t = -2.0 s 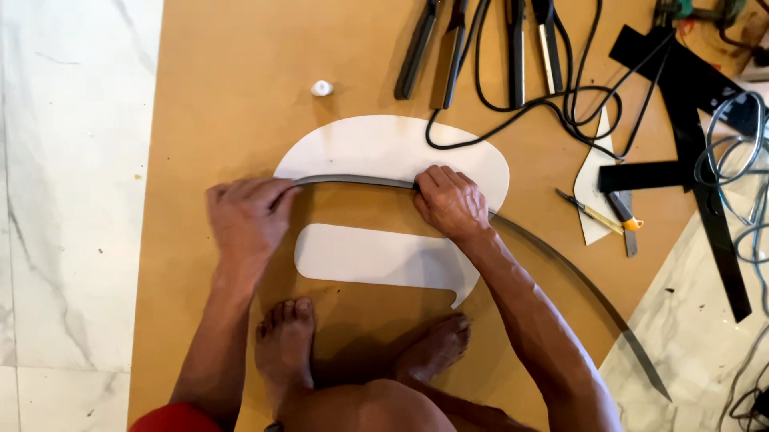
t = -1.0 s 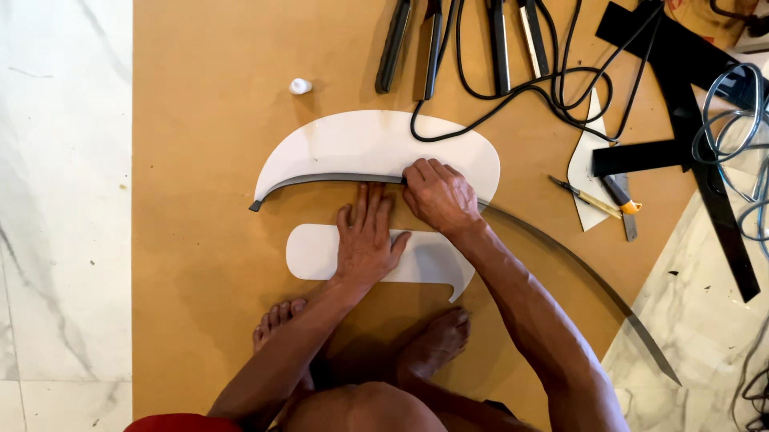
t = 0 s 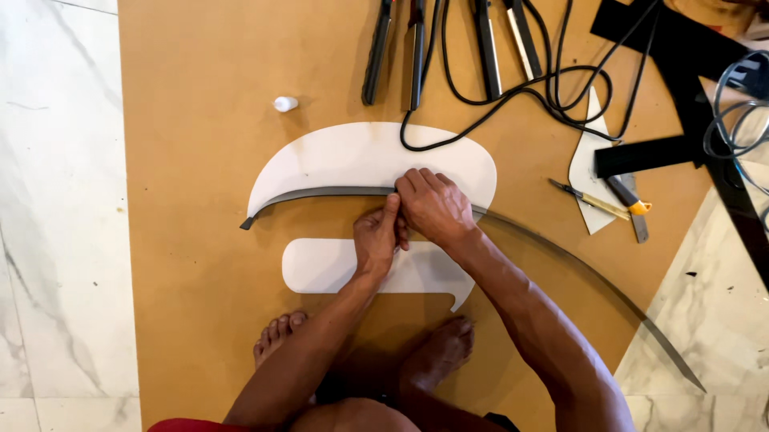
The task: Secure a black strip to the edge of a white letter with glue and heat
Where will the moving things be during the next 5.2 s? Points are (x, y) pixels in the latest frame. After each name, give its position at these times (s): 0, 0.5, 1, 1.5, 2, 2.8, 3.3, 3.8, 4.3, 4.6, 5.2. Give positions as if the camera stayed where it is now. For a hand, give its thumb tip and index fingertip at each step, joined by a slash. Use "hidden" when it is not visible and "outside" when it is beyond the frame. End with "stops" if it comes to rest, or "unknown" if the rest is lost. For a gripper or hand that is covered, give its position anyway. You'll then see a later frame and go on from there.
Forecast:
long black strip: (477, 209) (478, 208) (490, 215) stops
small white glue bottle: (285, 104) (285, 104) (285, 104) (285, 104) (285, 104) (285, 104) (285, 104) (285, 104) (333, 165) (344, 165) (358, 168)
left hand: (398, 194)/(404, 225) (392, 191)/(403, 223) (392, 191)/(403, 224) (391, 192)/(403, 224) (390, 193)/(402, 226) (388, 199)/(399, 227) (320, 246)/(321, 268) (299, 143)/(268, 94) (321, 166)/(332, 151) (319, 159)/(335, 156) (348, 162)/(349, 161)
right hand: (402, 192)/(408, 193) (404, 191)/(410, 194) (415, 194)/(421, 193) (416, 193)/(424, 194) stops

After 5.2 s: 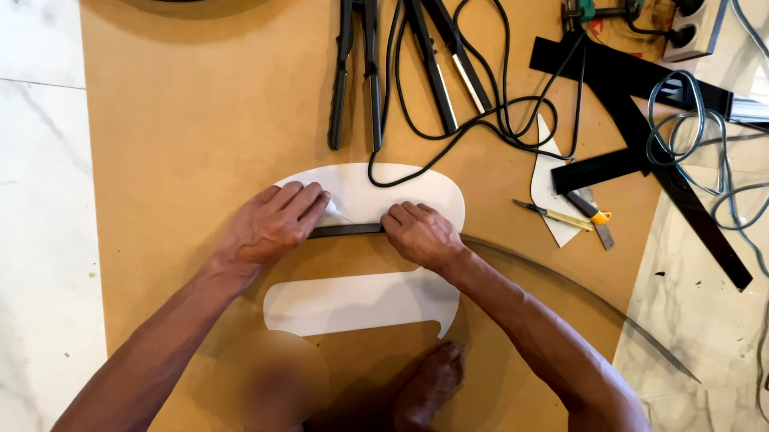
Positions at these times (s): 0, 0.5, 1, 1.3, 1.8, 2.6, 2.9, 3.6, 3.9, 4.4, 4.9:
long black strip: (465, 238) (465, 238) (465, 238) (465, 238) (466, 239) (468, 239) (466, 238) (480, 244) stops
small white glue bottle: (327, 205) (333, 206) (307, 206) (252, 184) stops
left hand: (316, 202)/(317, 200) (326, 207)/(330, 202) (291, 207)/(296, 203) (258, 188)/(256, 178) (263, 197)/(259, 176) (359, 227)/(360, 229) stops
right hand: (388, 224)/(396, 228) (387, 225)/(395, 229) (387, 226)/(394, 228) (388, 225)/(394, 227) (387, 227)/(394, 227) (389, 223)/(394, 226) (386, 224)/(392, 226) (407, 225)/(409, 224) (413, 225)/(417, 225) stops

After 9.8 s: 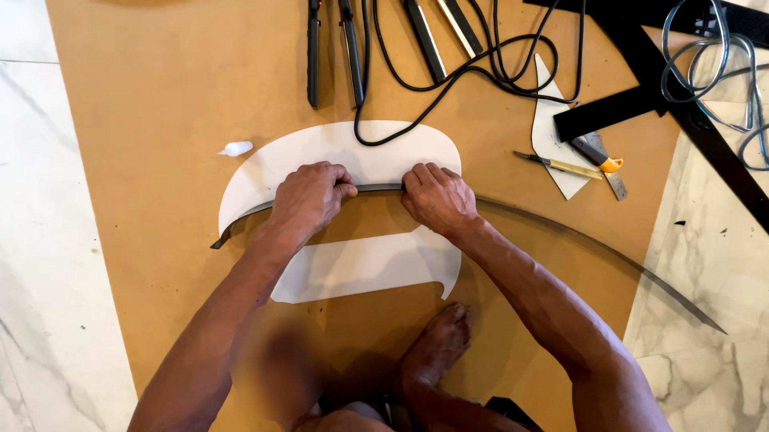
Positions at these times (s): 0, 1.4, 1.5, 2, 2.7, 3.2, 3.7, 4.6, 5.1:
long black strip: (478, 198) (481, 199) (485, 200) (501, 197) (499, 208) (498, 217) (497, 211) (483, 217) (482, 217)
left hand: (342, 186)/(347, 192) (346, 188)/(349, 192) (348, 188)/(351, 191) (398, 188)/(396, 189) (398, 190)/(396, 190) (398, 219)/(399, 209) (405, 295)/(400, 248) stops
right hand: (406, 189)/(415, 186) (407, 189)/(415, 187) (406, 189)/(416, 187) (409, 188)/(417, 187) (425, 193)/(433, 191) (428, 195)/(434, 193) (427, 196)/(431, 191) (421, 195)/(427, 193) (420, 196)/(426, 192)

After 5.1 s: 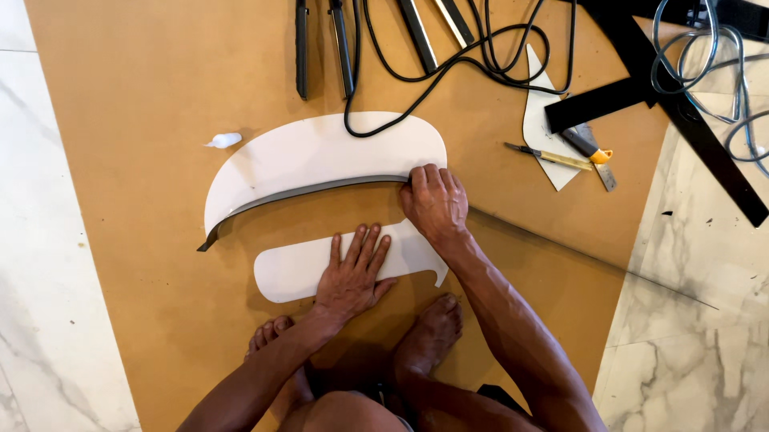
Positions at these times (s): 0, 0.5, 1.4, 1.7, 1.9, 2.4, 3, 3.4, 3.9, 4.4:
long black strip: (471, 206) (470, 207) (476, 202) (478, 194) (478, 191) (473, 190) (473, 193) (455, 189) stops
black hair straightener: (321, 35) (321, 35) (321, 35) (321, 35) (321, 35) (321, 35) (321, 35) (321, 35) (317, 2) (437, 45)
left hand: (398, 281)/(389, 238) (398, 280)/(389, 238) (403, 242)/(396, 210) (402, 240)/(394, 199) (402, 243)/(396, 201) (407, 236)/(386, 190) (408, 232)/(386, 190) (404, 230)/(385, 190) (397, 238)/(382, 199) (381, 227)/(374, 202)
right hand: (410, 186)/(416, 182) (411, 185)/(417, 183) (414, 182)/(418, 179) (414, 182)/(417, 177) (411, 183)/(415, 177) (410, 185)/(413, 177) (409, 185)/(412, 178) (401, 196)/(402, 158) outside (394, 91)/(418, 23)

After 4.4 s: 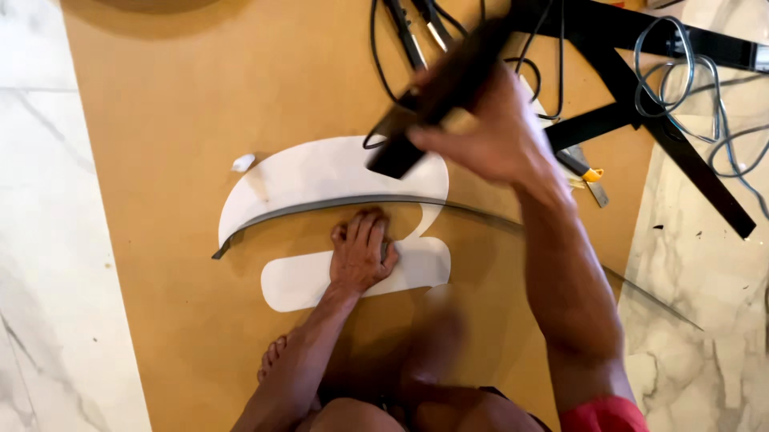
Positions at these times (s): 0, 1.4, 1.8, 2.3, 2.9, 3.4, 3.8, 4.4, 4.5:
long black strip: (463, 208) (463, 208) (463, 208) (463, 208) (463, 208) (463, 208) (498, 219) stops
black hair straightener: (447, 90) (659, 135) (466, 229) (437, 222) (438, 217) (433, 215) stops
left hand: (391, 245)/(385, 222) (397, 237)/(388, 210) (395, 234)/(386, 209) (389, 232)/(380, 210) (391, 234)/(381, 213) (382, 241)/(384, 224) (389, 227)/(379, 184) stops
right hand: (411, 130)/(431, 72) (660, 173)/(756, 114) (438, 248)/(459, 205) (414, 234)/(423, 203) (415, 225)/(425, 198) (417, 231)/(425, 200) stops

